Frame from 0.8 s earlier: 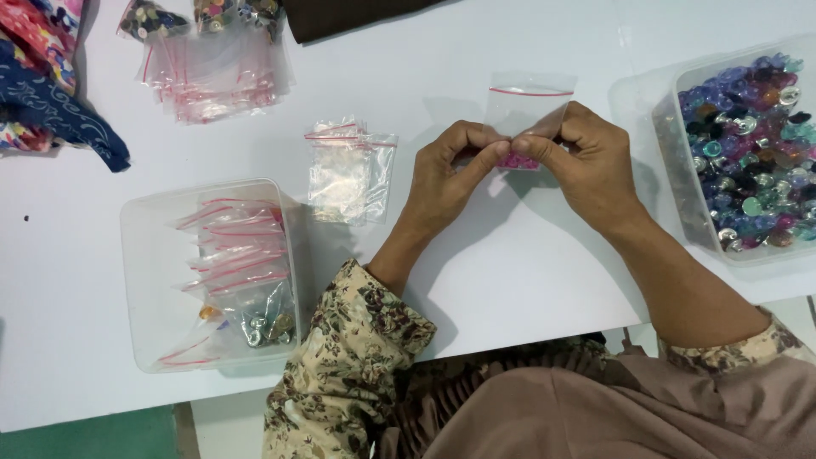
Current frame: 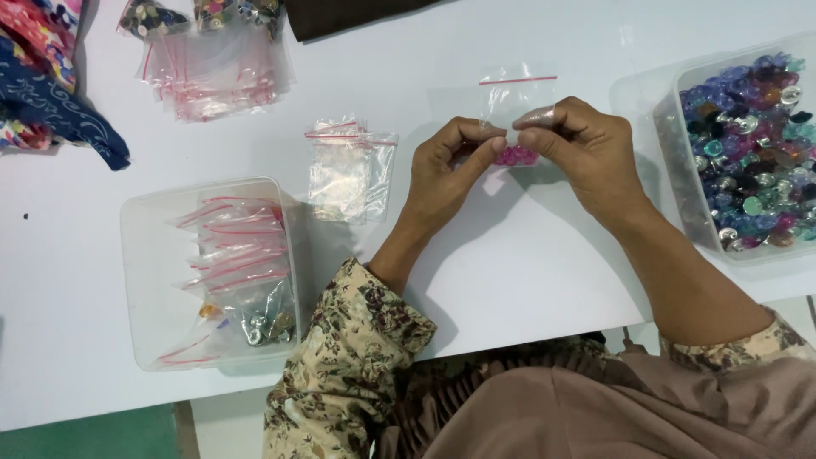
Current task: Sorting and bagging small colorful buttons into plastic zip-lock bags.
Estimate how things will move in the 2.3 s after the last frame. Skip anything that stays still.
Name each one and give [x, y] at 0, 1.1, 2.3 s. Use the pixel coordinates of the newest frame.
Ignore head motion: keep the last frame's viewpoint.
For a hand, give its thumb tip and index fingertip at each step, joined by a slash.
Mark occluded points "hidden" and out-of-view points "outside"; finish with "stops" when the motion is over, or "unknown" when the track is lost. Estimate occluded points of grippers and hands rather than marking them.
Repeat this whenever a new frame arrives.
small zip-lock bag of pink buttons: [518, 117] [520, 143] [515, 138]
left hand: [501, 143]/[502, 132] [516, 161]/[505, 156] [507, 145]/[499, 140]

